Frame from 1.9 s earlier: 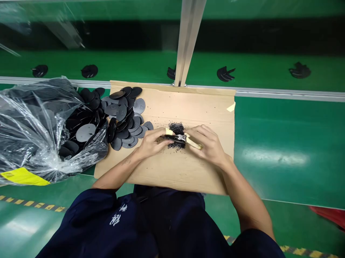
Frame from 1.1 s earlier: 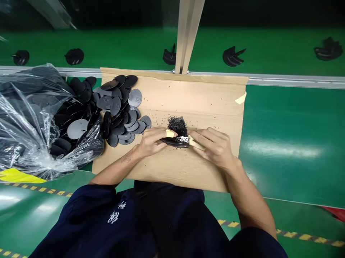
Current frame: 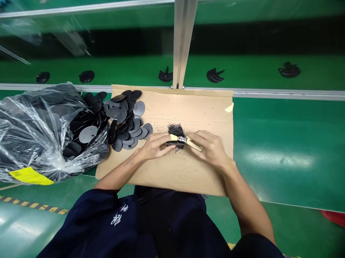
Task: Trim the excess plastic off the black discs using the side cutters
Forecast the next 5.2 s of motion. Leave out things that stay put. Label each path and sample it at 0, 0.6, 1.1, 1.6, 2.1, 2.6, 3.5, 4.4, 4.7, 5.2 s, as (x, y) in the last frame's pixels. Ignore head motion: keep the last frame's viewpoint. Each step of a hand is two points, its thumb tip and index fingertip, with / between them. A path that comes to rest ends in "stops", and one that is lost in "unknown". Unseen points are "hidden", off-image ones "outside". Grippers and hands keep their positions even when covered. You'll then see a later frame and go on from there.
yellow-handled side cutters: (189, 143) (202, 127) stops
black disc with curved attachment: (174, 144) (134, 53) (116, 69) stops
curved black plastic piece: (165, 76) (165, 76) (165, 76) (154, 67) (176, 134) (184, 134) (176, 134) (175, 137) (175, 136) (172, 139)
black plastic disc: hidden hidden hidden hidden hidden (145, 103) (172, 137) (172, 137) (171, 137) (170, 140)
left hand: (175, 146)/(176, 140) (137, 55)/(139, 63) (154, 70)/(152, 68) (163, 65)/(163, 64) (132, 101)/(136, 99) (135, 99)/(141, 97) (173, 131)/(176, 124) (177, 136)/(178, 133) (177, 137)/(178, 133) (177, 142)/(180, 135)
right hand: (190, 141)/(183, 135) (199, 129)/(199, 121) (199, 129)/(199, 121) (203, 126)/(200, 118) (177, 129)/(177, 126) (184, 129)/(183, 127) (176, 133)/(179, 134) (177, 136)/(177, 138) (176, 138)/(175, 139) (176, 141)/(173, 141)

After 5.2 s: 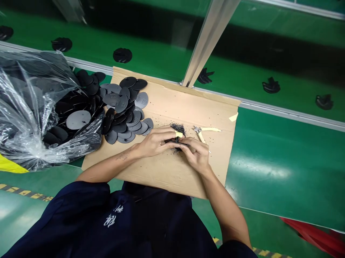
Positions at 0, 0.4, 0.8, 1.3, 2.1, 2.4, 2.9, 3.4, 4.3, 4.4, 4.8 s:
yellow-handled side cutters: (203, 133) (203, 133) (203, 133) (203, 133) (203, 133) (203, 132) (193, 142) stops
curved black plastic piece: (176, 141) (176, 143) (175, 145) (172, 152) (177, 142) (172, 138) (172, 136) (173, 139) (172, 140) (173, 140) (176, 143)
black plastic disc: (173, 141) (174, 144) (173, 145) (173, 156) (177, 143) (172, 139) (171, 137) (172, 140) (171, 140) (171, 140) (174, 144)
left hand: (181, 146)/(185, 138) (181, 149)/(184, 140) (180, 153)/(185, 141) (180, 152)/(180, 150) (180, 144)/(183, 136) (178, 137)/(180, 131) (177, 140)/(179, 133) (178, 143)/(182, 135) (177, 144)/(181, 136) (177, 144)/(181, 135) (178, 144)/(184, 137)
right hand: (178, 143)/(175, 142) (179, 145)/(176, 145) (179, 146)/(177, 145) (180, 153)/(180, 150) (184, 146)/(187, 134) (202, 137)/(204, 126) (189, 144)/(187, 132) (186, 147)/(187, 134) (185, 145)/(185, 137) (186, 145)/(185, 137) (188, 143)/(188, 136)

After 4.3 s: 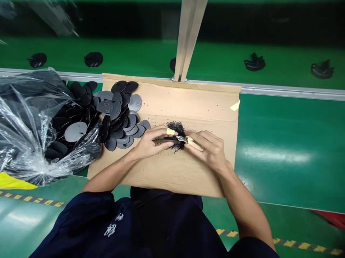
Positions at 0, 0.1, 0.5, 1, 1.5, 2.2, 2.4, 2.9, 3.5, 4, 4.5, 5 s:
yellow-handled side cutters: (190, 142) (190, 142) (192, 141) (194, 143) (201, 141) (191, 144) (191, 144) (190, 147) (192, 142) (202, 131) (203, 133) (204, 136)
curved black plastic piece: (169, 140) (170, 140) (174, 144) (177, 141) (174, 142) (173, 143) (173, 143) (174, 146) (177, 146) hidden hidden hidden
black plastic disc: (168, 140) (168, 141) (173, 145) (176, 141) (173, 143) (173, 145) (173, 145) (173, 146) (177, 146) hidden hidden hidden
curved black plastic piece: (173, 65) (173, 65) (173, 65) (173, 65) (173, 65) (173, 65) (173, 65) (173, 65) (173, 65) (173, 65) (173, 65) (148, 42)
left hand: (175, 144)/(178, 134) (174, 143)/(178, 134) (176, 143)/(181, 135) (176, 141)/(173, 133) (173, 140)/(178, 137) (177, 147)/(178, 140) (177, 147)/(178, 141) (176, 149)/(180, 142) (176, 145)/(179, 140) (160, 66)/(158, 75) (157, 59)/(158, 53) (154, 51)/(155, 48)
right hand: (184, 143)/(183, 135) (184, 143)/(183, 135) (187, 141)/(186, 133) (184, 143)/(186, 136) (194, 139)/(192, 135) (188, 139)/(186, 136) (188, 140)/(186, 136) (189, 141)/(185, 139) (192, 138)/(186, 133) (197, 130)/(197, 124) (195, 133)/(198, 122) (203, 130)/(197, 125)

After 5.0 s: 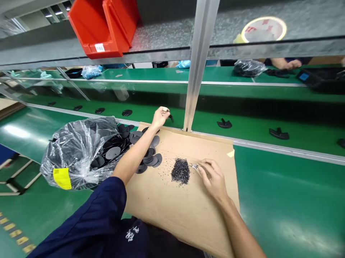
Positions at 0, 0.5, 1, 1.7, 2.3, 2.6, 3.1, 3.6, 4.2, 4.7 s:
curved black plastic piece: (170, 116) (193, 172) (194, 172) (187, 173) (187, 173) (187, 172) (187, 172) (187, 171) (181, 173) (179, 176)
black plastic disc: (155, 140) (157, 142) (160, 143) (184, 172) (184, 173) (184, 171) (184, 171) (184, 169) (178, 168) (177, 169)
left hand: (171, 116)/(171, 114) (166, 147)/(166, 142) (161, 142)/(163, 141) (183, 169)/(187, 166) (182, 166)/(184, 166) (182, 167)/(184, 166) (182, 167)/(184, 166) (186, 170)/(184, 166) (185, 178)/(187, 169) (185, 181)/(187, 172)
right hand: (199, 166)/(195, 163) (192, 168)/(192, 167) (194, 168)/(192, 166) (184, 174)/(185, 175) (182, 172)/(186, 178) (183, 172)/(186, 177) (183, 172)/(185, 176) (186, 171)/(187, 174) (184, 177)/(182, 175) (184, 179)/(180, 176)

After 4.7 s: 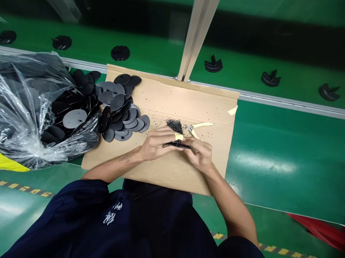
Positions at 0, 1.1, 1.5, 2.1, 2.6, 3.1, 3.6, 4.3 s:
curved black plastic piece: (177, 144) (171, 138) (172, 138) (175, 141) (174, 144) (175, 153) (177, 158) (169, 133)
black plastic disc: (176, 145) (171, 139) (171, 140) (175, 142) (174, 145) (175, 156) (175, 160) (168, 134)
left hand: (184, 150)/(187, 139) (180, 142)/(176, 136) (181, 143)/(176, 135) (180, 145)/(178, 138) (178, 150)/(176, 144) (178, 155)/(178, 153) (176, 158)/(181, 158) (176, 135)/(176, 130)
right hand: (181, 145)/(177, 143) (188, 144)/(191, 130) (177, 148)/(175, 139) (179, 145)/(178, 144) (178, 147)/(176, 146) (178, 156)/(176, 153) (179, 160)/(177, 158) (193, 136)/(194, 123)

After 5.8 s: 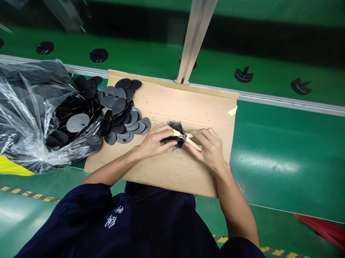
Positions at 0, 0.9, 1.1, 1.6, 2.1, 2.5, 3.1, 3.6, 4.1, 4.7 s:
yellow-handled side cutters: (190, 140) (199, 139) (194, 141) (193, 143) (193, 143) (197, 135) (197, 139) (198, 141) (214, 137) (214, 137)
curved black plastic piece: (172, 140) (173, 137) (173, 137) (173, 140) (176, 142) (162, 82) (135, 62) stops
black plastic disc: (171, 140) (172, 139) (172, 138) (173, 140) (176, 144) (162, 82) (135, 62) stops
curved black plastic piece: (200, 67) (200, 67) (200, 67) (200, 67) (200, 67) (200, 67) (175, 54) (163, 47) (189, 152) (202, 151)
left hand: (177, 141)/(180, 135) (177, 139)/(177, 134) (177, 140)/(177, 135) (178, 144)/(177, 136) (177, 145)/(177, 139) (156, 76)/(161, 80) (188, 55)/(185, 48) (170, 42)/(168, 37) (180, 137)/(182, 131) (141, 82)/(146, 79)
right hand: (185, 141)/(186, 131) (194, 138)/(193, 133) (191, 138)/(189, 132) (191, 137)/(190, 135) (192, 138)/(189, 136) (191, 135)/(193, 129) (194, 137)/(194, 127) (200, 132)/(195, 126) (185, 145)/(180, 134) (193, 141)/(187, 131)

